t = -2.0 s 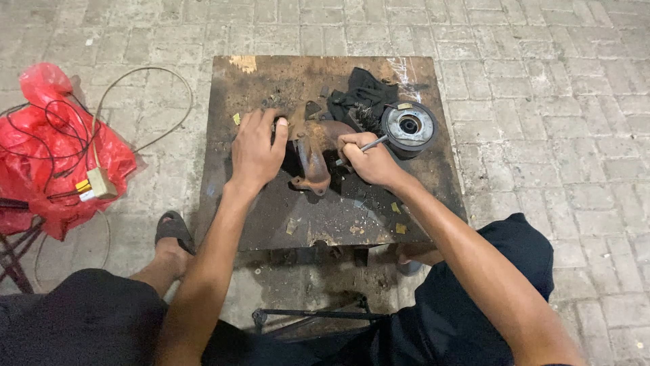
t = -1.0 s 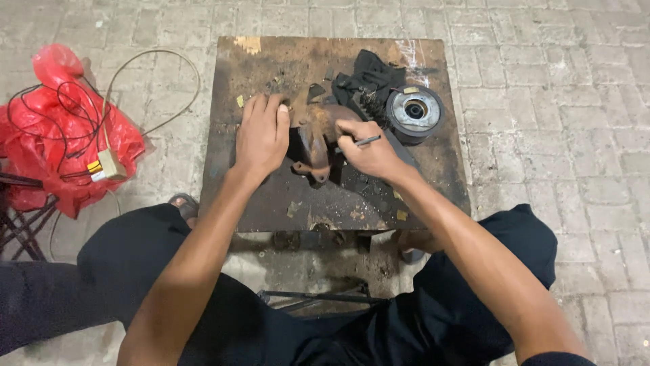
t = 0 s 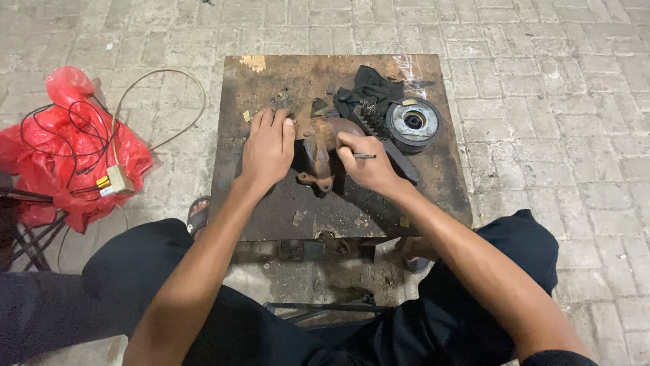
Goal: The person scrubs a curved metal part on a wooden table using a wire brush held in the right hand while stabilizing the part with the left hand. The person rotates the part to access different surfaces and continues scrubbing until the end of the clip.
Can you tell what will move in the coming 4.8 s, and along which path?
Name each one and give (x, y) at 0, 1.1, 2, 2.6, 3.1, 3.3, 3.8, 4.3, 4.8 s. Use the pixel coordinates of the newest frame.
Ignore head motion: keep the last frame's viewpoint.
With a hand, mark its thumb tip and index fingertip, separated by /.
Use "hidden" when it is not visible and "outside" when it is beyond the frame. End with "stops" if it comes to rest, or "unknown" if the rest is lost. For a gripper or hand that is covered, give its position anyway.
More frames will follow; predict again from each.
thin metal scraping tool: (356, 156) (356, 153) (365, 144) (366, 145) (367, 147) (366, 143) (368, 148) (367, 160) (379, 151)
right hand: (346, 149)/(346, 160) (345, 149)/(340, 159) (352, 149)/(354, 160) (351, 150)/(357, 163) (350, 155)/(360, 164) (352, 144)/(352, 156) (353, 155)/(343, 168) (351, 158)/(352, 170) (369, 151)/(358, 147)

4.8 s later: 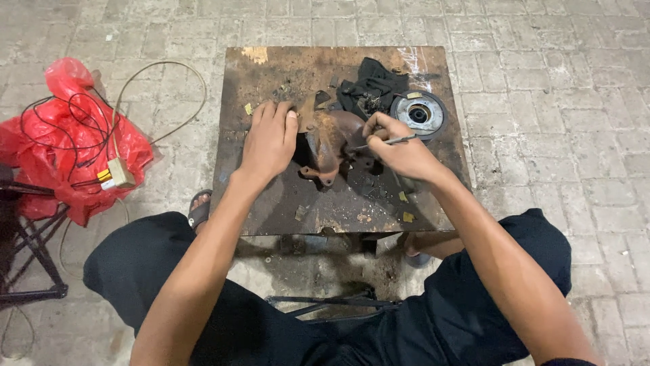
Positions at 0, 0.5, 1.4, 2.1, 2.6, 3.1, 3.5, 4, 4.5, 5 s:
thin metal scraping tool: (384, 143) (374, 154) (370, 153) (363, 151) (364, 155) (361, 157) (364, 156) (373, 156) (365, 168) (365, 160)
right hand: (373, 143)/(362, 139) (362, 157)/(359, 146) (354, 150)/(353, 150) (350, 143)/(347, 153) (350, 148)/(349, 160) (346, 153)/(344, 155) (347, 150)/(351, 159) (355, 157)/(354, 159) (348, 168)/(347, 153) (348, 158)/(340, 158)

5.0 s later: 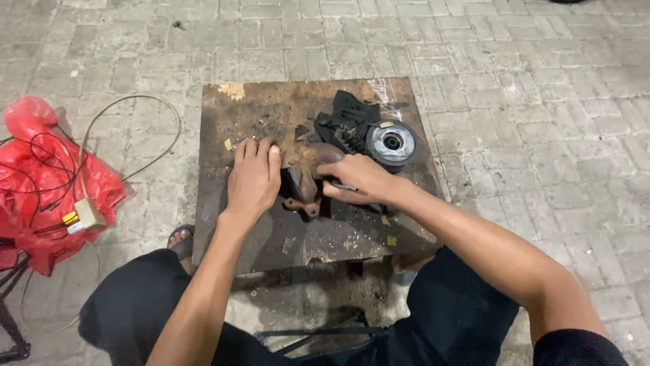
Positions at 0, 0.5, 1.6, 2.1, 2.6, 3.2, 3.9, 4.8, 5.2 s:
thin metal scraping tool: (339, 185) (345, 189) (343, 181) (341, 180) (345, 182) (345, 181) (342, 184) (347, 178) (351, 178)
right hand: (322, 185)/(315, 184) (326, 184)/(325, 185) (327, 175)/(323, 183) (326, 171)/(322, 180) (325, 174)/(325, 182) (324, 177)/(323, 183) (324, 184)/(321, 188) (326, 172)/(325, 179) (330, 179)/(331, 187)

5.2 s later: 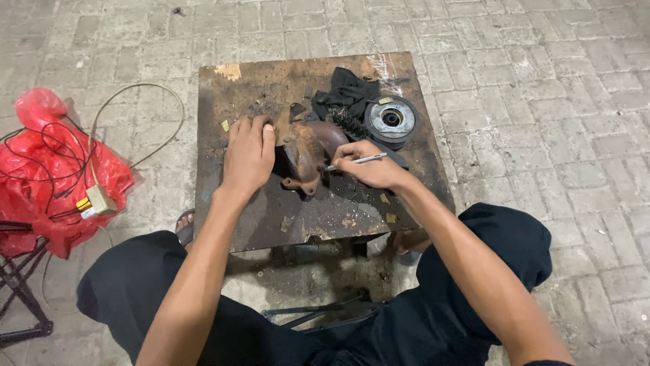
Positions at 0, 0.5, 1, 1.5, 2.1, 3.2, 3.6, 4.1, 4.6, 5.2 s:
thin metal scraping tool: (357, 162) (355, 166) (348, 167) (345, 164) (351, 162) (328, 152) (330, 155) (336, 147) (332, 147) (342, 139)
right hand: (336, 163)/(337, 171) (332, 167)/(335, 175) (327, 166)/(330, 175) (325, 165)/(327, 173) (330, 169)/(328, 175) (318, 153)/(316, 154) (325, 157)/(328, 161) (328, 150)/(331, 153) (317, 144)/(316, 149) (332, 142)/(329, 139)

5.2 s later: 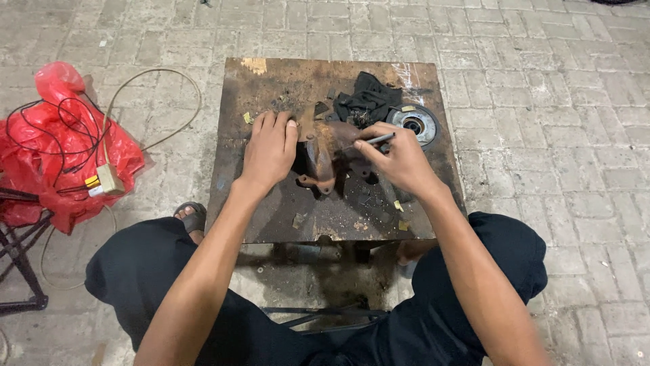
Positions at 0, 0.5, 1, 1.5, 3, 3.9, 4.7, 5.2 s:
thin metal scraping tool: (370, 142) (360, 152) (379, 146) (373, 146) (369, 162) (368, 167) (376, 158) (377, 160)
right hand: (360, 145)/(356, 141) (353, 152)/(348, 150) (370, 151)/(363, 147) (372, 152)/(370, 145) (361, 163)/(356, 159) (360, 174)/(356, 172) (372, 166)/(368, 162) (373, 163)/(368, 157)

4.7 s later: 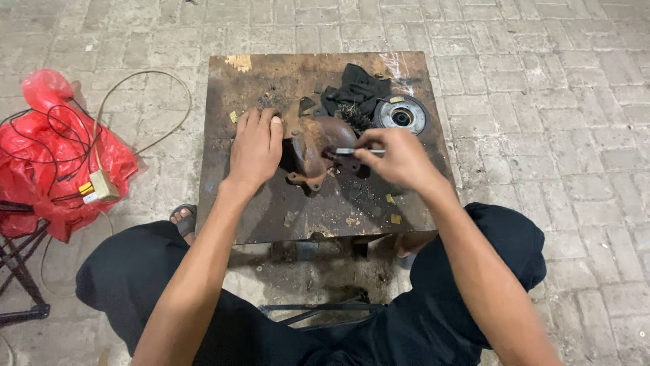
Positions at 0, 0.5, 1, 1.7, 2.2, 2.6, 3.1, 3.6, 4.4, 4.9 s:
thin metal scraping tool: (363, 151) (364, 153) (359, 155) (355, 158) (359, 154) (368, 158) (360, 139) (360, 138) (353, 135) (353, 133)
right hand: (359, 160)/(355, 156) (360, 157)/(355, 151) (355, 161)/(351, 157) (348, 166)/(344, 163) (354, 156)/(348, 152) (366, 165)/(358, 158) (362, 130)/(357, 132) (364, 132)/(354, 133) (361, 123)/(354, 131) (356, 123)/(349, 129)

